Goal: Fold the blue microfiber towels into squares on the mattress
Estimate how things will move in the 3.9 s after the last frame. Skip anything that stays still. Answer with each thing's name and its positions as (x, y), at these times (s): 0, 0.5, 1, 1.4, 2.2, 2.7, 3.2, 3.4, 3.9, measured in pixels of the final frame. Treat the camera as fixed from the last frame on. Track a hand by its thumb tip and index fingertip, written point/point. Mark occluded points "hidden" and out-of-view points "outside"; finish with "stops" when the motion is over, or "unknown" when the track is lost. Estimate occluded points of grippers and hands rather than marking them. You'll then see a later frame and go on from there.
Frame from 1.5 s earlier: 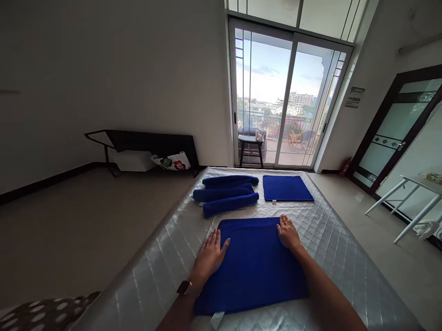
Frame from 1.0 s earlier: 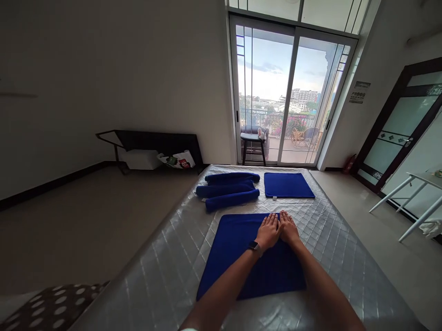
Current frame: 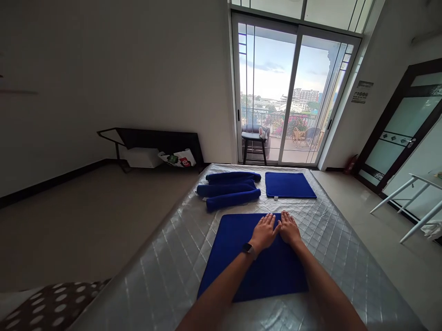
left hand: (275, 224)/(273, 215) (239, 224)/(233, 214) (238, 224)/(231, 214) (238, 224)/(231, 214) (283, 226)/(284, 216) (234, 228)/(228, 217) (237, 226)/(230, 216) (237, 226)/(230, 216) (251, 224)/(246, 214)

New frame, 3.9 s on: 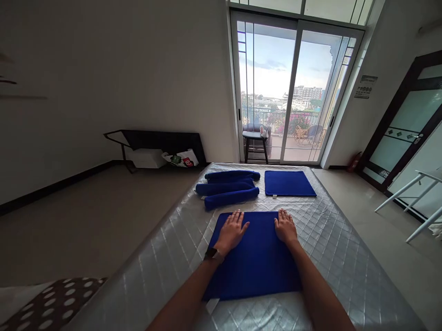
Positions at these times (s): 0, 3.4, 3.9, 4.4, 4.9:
left hand: (249, 223)/(244, 212) (230, 224)/(223, 214) (229, 224)/(223, 214) (275, 225)/(273, 216) (236, 223)/(231, 213)
right hand: (275, 218)/(279, 209) (314, 253)/(302, 252) (270, 219)/(277, 210) (277, 221)/(280, 211) (277, 220)/(280, 211)

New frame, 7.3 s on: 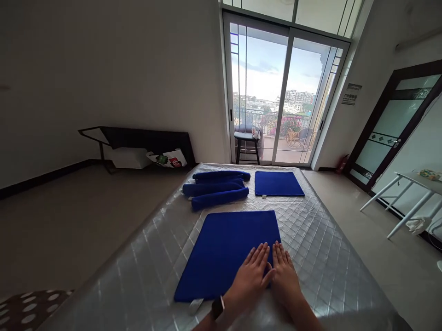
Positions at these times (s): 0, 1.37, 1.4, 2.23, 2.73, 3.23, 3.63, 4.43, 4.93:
folded blue microfiber towel: (233, 250) (235, 253) (234, 251) (239, 242) (267, 253) (282, 155) (278, 181) stops
right hand: (268, 262)/(270, 245) (288, 278)/(281, 283) (287, 278)/(282, 283) (310, 256)/(301, 251) (343, 223)/(336, 218) unknown

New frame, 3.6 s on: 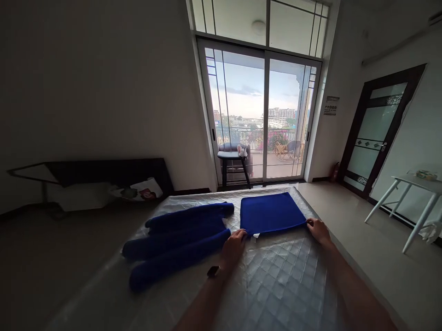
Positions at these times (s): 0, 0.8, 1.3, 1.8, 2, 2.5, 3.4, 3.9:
folded blue microfiber towel: (271, 212) (271, 212) (271, 212) (271, 214) (274, 224) outside (283, 214) outside
left hand: (245, 232)/(248, 233) (243, 235)/(247, 235) (243, 236)/(247, 235) (241, 238)/(247, 236) (238, 250)/(247, 250) unknown
right hand: (307, 220)/(303, 218) (307, 224)/(302, 222) (306, 225)/(301, 222) (308, 225)/(303, 225) (318, 237)/(311, 240) outside (341, 205)/(332, 203) outside

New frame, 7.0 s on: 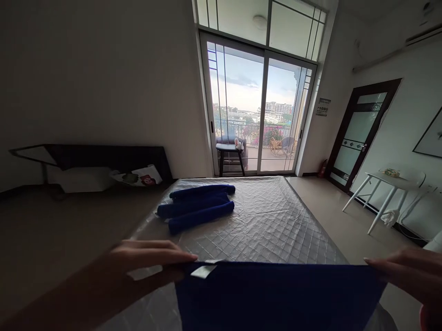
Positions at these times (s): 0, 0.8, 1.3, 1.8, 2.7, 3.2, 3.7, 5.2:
folded blue microfiber towel: (280, 296) (263, 176) (263, 193) stops
blue microfiber towel with white tag: (202, 216) (202, 216) (202, 216) (194, 214) (214, 263) (212, 262) (212, 268) (211, 210)
left hand: (176, 271)/(194, 259) (241, 187)/(244, 187) (241, 215)/(245, 213) (169, 260)/(178, 259) unknown

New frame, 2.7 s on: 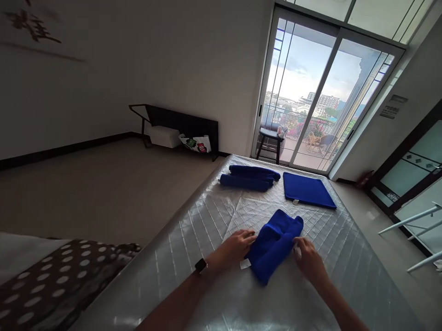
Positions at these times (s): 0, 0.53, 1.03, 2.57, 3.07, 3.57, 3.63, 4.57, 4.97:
blue microfiber towel with white tag: (274, 245) (275, 244) (283, 252) (282, 197) (277, 243) (275, 258) stops
right hand: (297, 248)/(290, 242) (269, 275)/(267, 275) (343, 267)/(343, 265) (412, 220)/(402, 218) (361, 284)/(360, 292) (360, 268)/(351, 266) (348, 251)/(339, 249) (314, 225)/(315, 218) (263, 229)/(262, 218)

